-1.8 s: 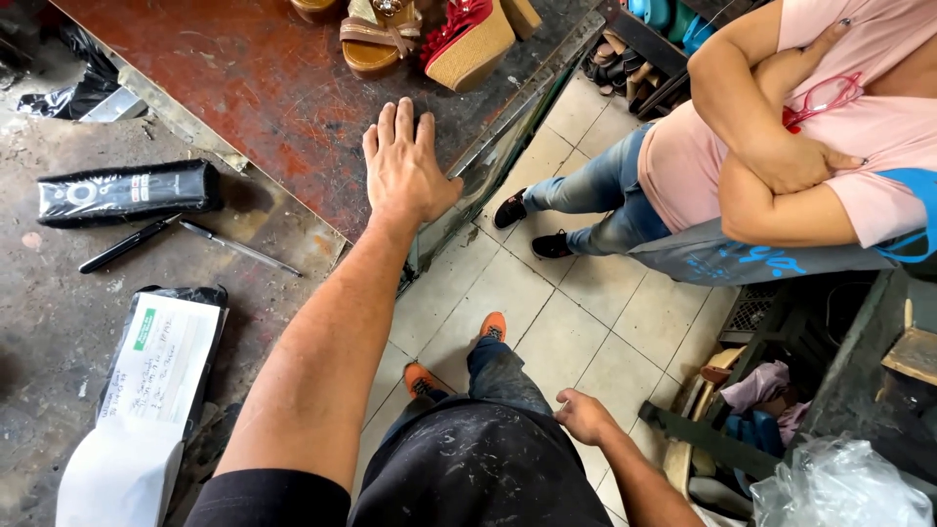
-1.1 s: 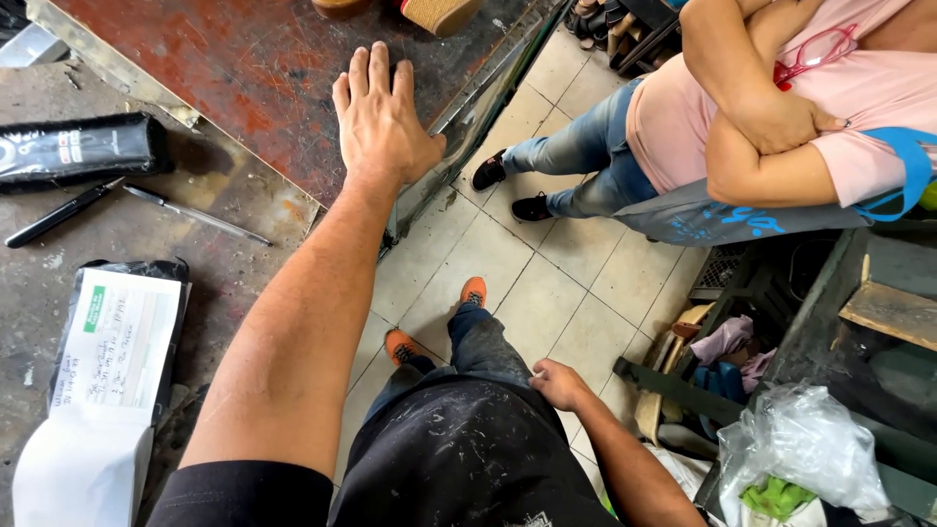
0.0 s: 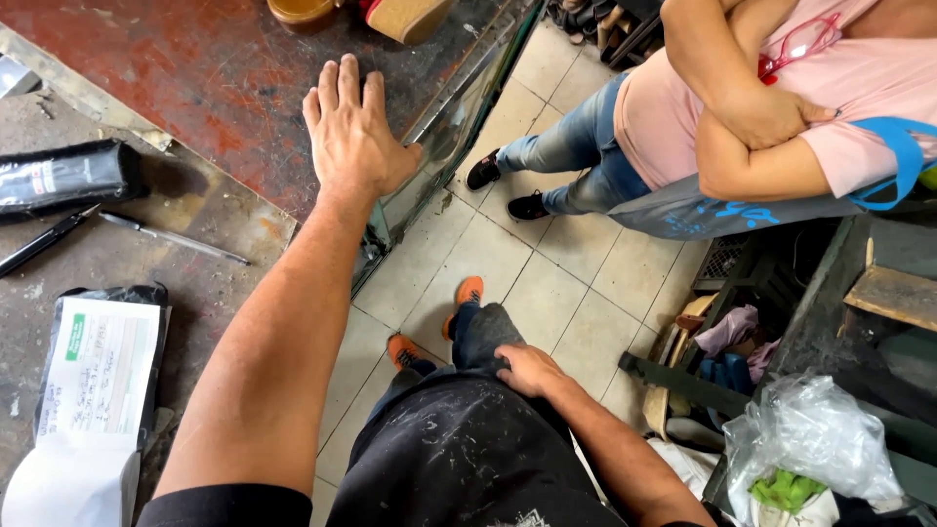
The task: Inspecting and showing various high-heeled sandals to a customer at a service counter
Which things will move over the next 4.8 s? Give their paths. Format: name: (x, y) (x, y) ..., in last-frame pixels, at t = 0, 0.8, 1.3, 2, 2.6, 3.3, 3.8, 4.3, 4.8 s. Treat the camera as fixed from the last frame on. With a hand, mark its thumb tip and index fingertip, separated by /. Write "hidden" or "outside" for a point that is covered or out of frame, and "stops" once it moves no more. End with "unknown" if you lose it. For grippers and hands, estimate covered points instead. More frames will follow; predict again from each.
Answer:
left hand: (416, 146)/(372, 73) (423, 150)/(380, 68) (422, 162)/(378, 70) (413, 166)/(371, 72) (415, 154)/(377, 67) (425, 153)/(379, 70) stops
right hand: (498, 373)/(495, 358) (527, 285)/(530, 278) (517, 245)/(517, 239) (515, 253)/(517, 239) (490, 221)/(488, 184) outside outside stops

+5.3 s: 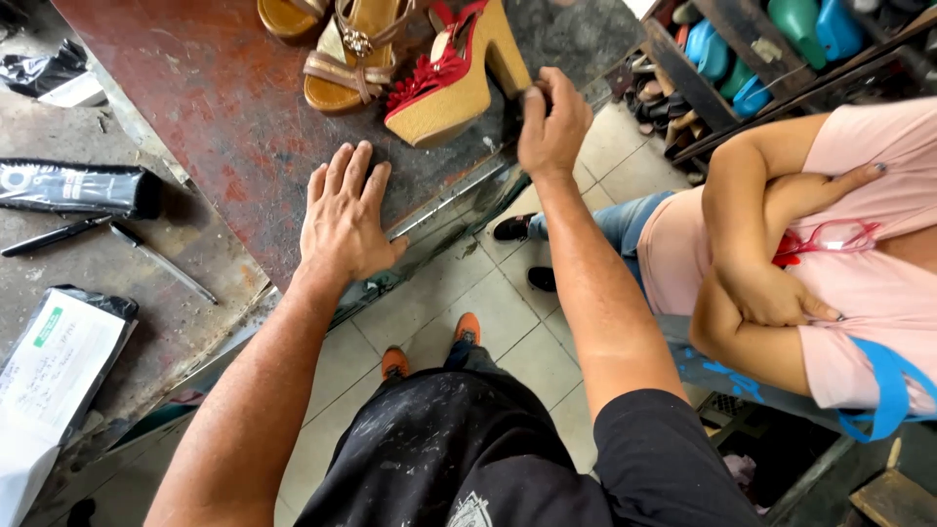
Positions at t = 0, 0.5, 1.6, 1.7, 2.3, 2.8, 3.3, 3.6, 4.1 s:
right hand: (534, 91)/(535, 76) (536, 43)/outside (533, 36)/outside (537, 37)/outside (562, 54)/(559, 49) (562, 56)/(560, 55) (553, 55)/(550, 51) (544, 64)/(547, 54) (545, 110)/(549, 85)

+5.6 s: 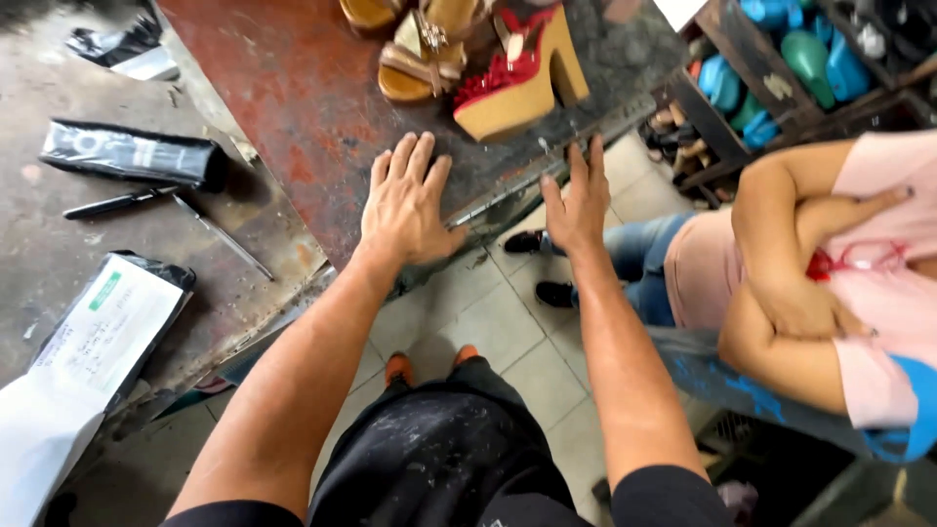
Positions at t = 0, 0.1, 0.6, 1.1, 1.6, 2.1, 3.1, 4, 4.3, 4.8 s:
red high-heeled platform sandal with flowers: (520, 79) (520, 79) (520, 79) (520, 79) (520, 79) (520, 79) (529, 80) (529, 98) stops
left hand: (462, 234)/(447, 162) (466, 240)/(447, 166) (463, 228)/(447, 163) (460, 224)/(444, 159) (458, 221)/(444, 157) (461, 222)/(445, 159) (467, 228)/(439, 147) (466, 226)/(437, 136) stops
right hand: (550, 178)/(572, 145) (551, 170)/(568, 158) (600, 38)/(606, 22) (590, 42)/outside (588, 38)/outside (593, 39)/outside (562, 76)/(599, 34) (603, 104)/(616, 45) (648, 60)/(658, 21) (638, 64)/(618, 54)

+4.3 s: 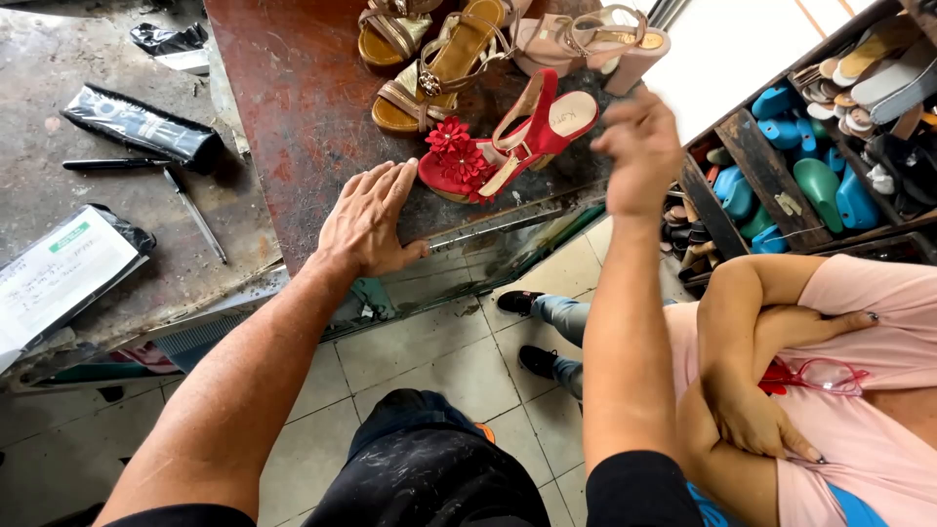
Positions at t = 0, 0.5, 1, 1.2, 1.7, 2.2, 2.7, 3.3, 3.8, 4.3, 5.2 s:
right hand: (615, 129)/(626, 96) (614, 136)/(599, 124) (585, 141)/(584, 137) (569, 134)/(577, 133) (552, 162)/(548, 141) (619, 137)/(648, 125) (555, 138)/(565, 123) (470, 187)/(483, 166) (552, 165)/(567, 131) (542, 151)/(567, 134) (590, 194)/(599, 178)

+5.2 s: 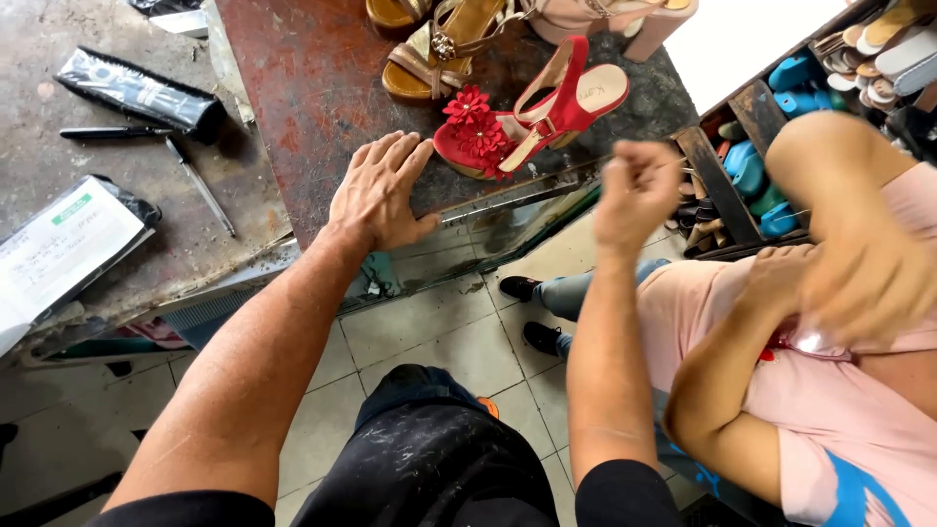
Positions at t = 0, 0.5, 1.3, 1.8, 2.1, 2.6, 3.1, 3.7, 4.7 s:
left hand: (433, 227)/(431, 145) (433, 227)/(424, 160) (441, 221)/(427, 154) (439, 222)/(426, 155) (440, 221)/(427, 155) (439, 222)/(427, 154) (436, 226)/(427, 162) (436, 222)/(425, 158) (430, 220)/(418, 164)
right hand: (610, 168)/(621, 150) (482, 241)/(488, 209) (482, 243)/(494, 203) (483, 248)/(489, 209) (484, 247)/(488, 210) (486, 248)/(488, 209) (485, 246)/(487, 208) (481, 240)/(484, 201) (482, 221)/(497, 171)

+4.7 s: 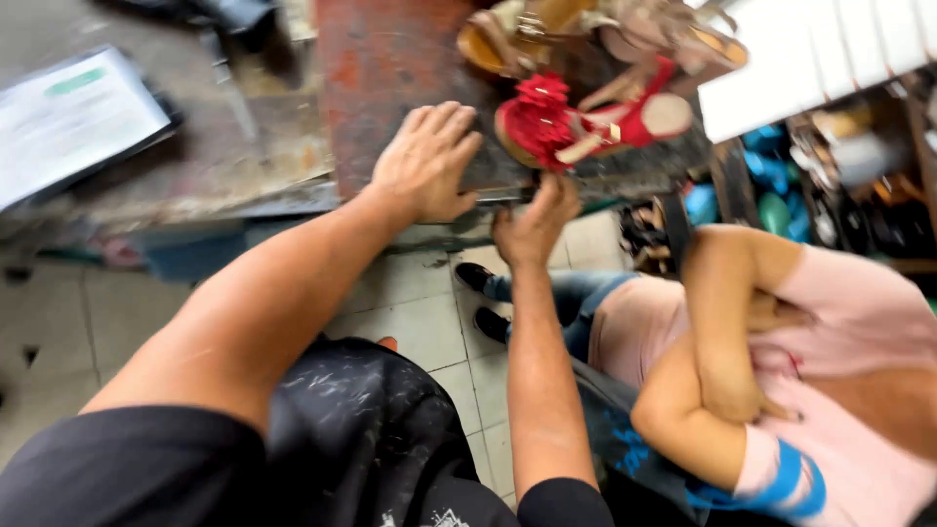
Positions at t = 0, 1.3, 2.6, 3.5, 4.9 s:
left hand: (472, 198)/(476, 141) (460, 210)/(470, 161) (479, 196)/(478, 149) (477, 199)/(473, 144) (467, 202)/(462, 147)
right hand: (509, 209)/(544, 167) (490, 207)/(537, 167) (507, 202)/(534, 173) (591, 185)/(653, 164) (616, 132)/(642, 119)

